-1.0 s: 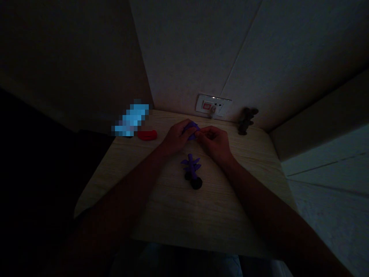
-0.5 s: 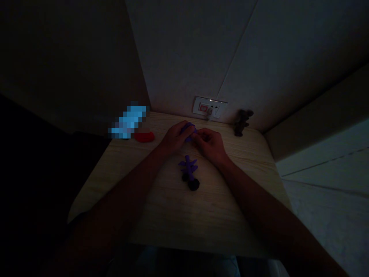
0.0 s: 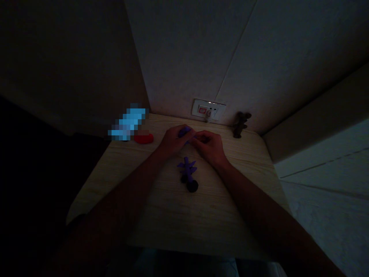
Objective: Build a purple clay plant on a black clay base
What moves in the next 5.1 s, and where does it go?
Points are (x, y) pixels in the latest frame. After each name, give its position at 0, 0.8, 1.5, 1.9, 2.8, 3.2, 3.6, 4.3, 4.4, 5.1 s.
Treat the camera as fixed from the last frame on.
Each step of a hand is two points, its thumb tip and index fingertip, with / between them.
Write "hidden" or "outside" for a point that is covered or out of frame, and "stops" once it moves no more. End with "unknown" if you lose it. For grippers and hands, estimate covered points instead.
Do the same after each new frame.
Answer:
purple clay lump: (186, 134) (188, 133) (189, 133) (188, 134) (188, 134) (187, 132) (192, 130) (195, 135) (197, 135) (193, 137)
left hand: (195, 131)/(192, 136) (193, 129)/(192, 131) (193, 130)/(194, 131) (194, 132)/(192, 135) (193, 132)/(193, 134) (191, 128)/(189, 134) (191, 130)/(189, 128) (193, 131)/(194, 126) (194, 131)/(194, 127) (190, 128)/(187, 139)
right hand: (188, 139)/(191, 138) (189, 137)/(190, 139) (189, 137)/(191, 135) (189, 137)/(191, 139) (189, 135)/(192, 141) (189, 134)/(190, 139) (195, 129)/(197, 130) (198, 127)/(196, 132) (199, 127)/(197, 130) (196, 128)/(192, 133)

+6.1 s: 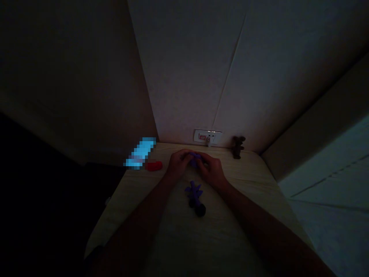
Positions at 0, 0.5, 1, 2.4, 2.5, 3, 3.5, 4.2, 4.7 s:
left hand: (194, 155)/(195, 153) (196, 158)/(195, 155) (191, 151)/(192, 157) (196, 160)/(194, 153) (196, 158)/(195, 155) (192, 152)/(189, 161) (193, 154)/(193, 154) (198, 158)/(197, 154) (197, 158)/(195, 162)
right hand: (196, 159)/(192, 153) (199, 155)/(198, 153) (199, 154)/(197, 156) (197, 156)/(197, 161) (199, 156)/(199, 162) (195, 159)/(195, 162) (196, 157)/(199, 155) (200, 153)/(201, 156) (195, 158)/(196, 161)

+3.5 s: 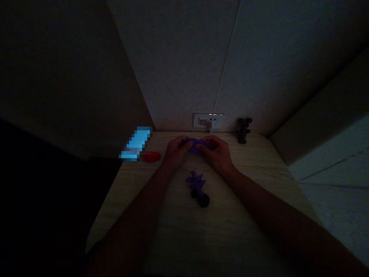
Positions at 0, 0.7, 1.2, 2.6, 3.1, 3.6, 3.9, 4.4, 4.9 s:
purple clay lump: (196, 145) (199, 149) (195, 153) (197, 147) (194, 151) (193, 153) (196, 148) (196, 149) (194, 151)
left hand: (193, 142)/(192, 141) (198, 145)/(197, 141) (197, 145)/(195, 150) (198, 149)/(194, 138) (200, 147)/(197, 144) (194, 143)/(193, 149) (200, 151)/(196, 147) (196, 142)/(195, 148) (201, 149)/(198, 144)
right hand: (196, 145)/(200, 142) (200, 140)/(202, 143) (196, 145)/(197, 149) (198, 141)/(199, 138) (196, 146)/(196, 148) (195, 145)/(196, 148) (200, 140)/(200, 141) (198, 141)/(197, 148) (198, 143)/(199, 148)

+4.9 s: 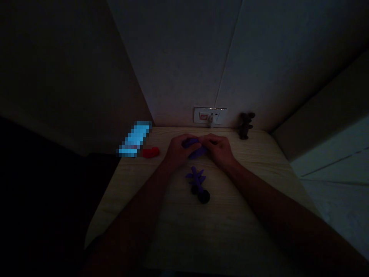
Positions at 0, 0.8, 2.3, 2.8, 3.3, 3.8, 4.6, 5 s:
purple clay lump: (195, 147) (194, 146) (200, 141) (199, 141) (197, 139) (191, 135) (194, 135) (196, 131)
left hand: (201, 145)/(199, 140) (196, 138)/(194, 139) (200, 140)/(198, 141) (193, 134)/(194, 143) (203, 148)/(199, 145) (195, 140)/(193, 135) (195, 139)/(189, 132) (195, 139)/(189, 134)
right hand: (198, 139)/(199, 144) (198, 138)/(198, 137) (202, 134)/(200, 143) (198, 136)/(199, 145) (197, 139)/(201, 145) (193, 146)/(199, 130) (202, 139)/(201, 129) (206, 134)/(204, 128)

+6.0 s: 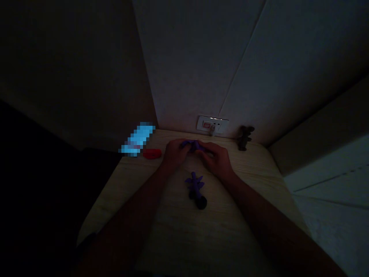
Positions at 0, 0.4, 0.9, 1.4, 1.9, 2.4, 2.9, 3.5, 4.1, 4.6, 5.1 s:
purple clay lump: (193, 145) (192, 143) (196, 147) (201, 145) (199, 145) (201, 148) (201, 144) (201, 144) (199, 145) (196, 144) (199, 147)
left hand: (193, 144)/(194, 145) (197, 145)/(196, 144) (197, 146)/(197, 144) (200, 146)/(199, 145) (199, 149)/(199, 145) (205, 156)/(204, 139) (199, 142)/(196, 141) (200, 147)/(197, 141) (204, 149)/(201, 141) (197, 149)/(200, 144) (203, 149)/(204, 148)
right hand: (196, 152)/(195, 142) (195, 151)/(198, 134) (197, 151)/(197, 147) (206, 141)/(207, 140) (194, 152)/(194, 145) (199, 153)/(198, 148) (200, 145)/(202, 141) (205, 141)/(200, 144) (202, 147)/(201, 157) (196, 147)/(199, 147) (197, 151)/(204, 152)

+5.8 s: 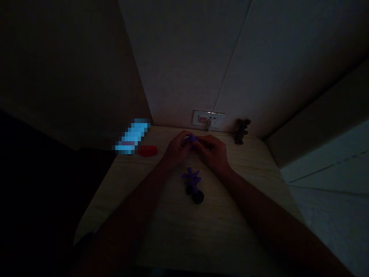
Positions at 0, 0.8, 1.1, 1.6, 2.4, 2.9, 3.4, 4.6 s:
left hand: (195, 144)/(194, 137) (195, 139)/(194, 137) (195, 138)/(195, 135) (195, 138)/(195, 138) (192, 142)/(193, 139) (196, 148)/(194, 145) (193, 142)/(195, 141) (184, 85)/(209, 85)
right hand: (193, 142)/(193, 139) (198, 142)/(198, 143) (194, 143)/(194, 135) (193, 148)/(193, 145) (198, 141)/(199, 141) (195, 145)/(197, 142) (205, 134)/(204, 136) (187, 109)/(181, 108)

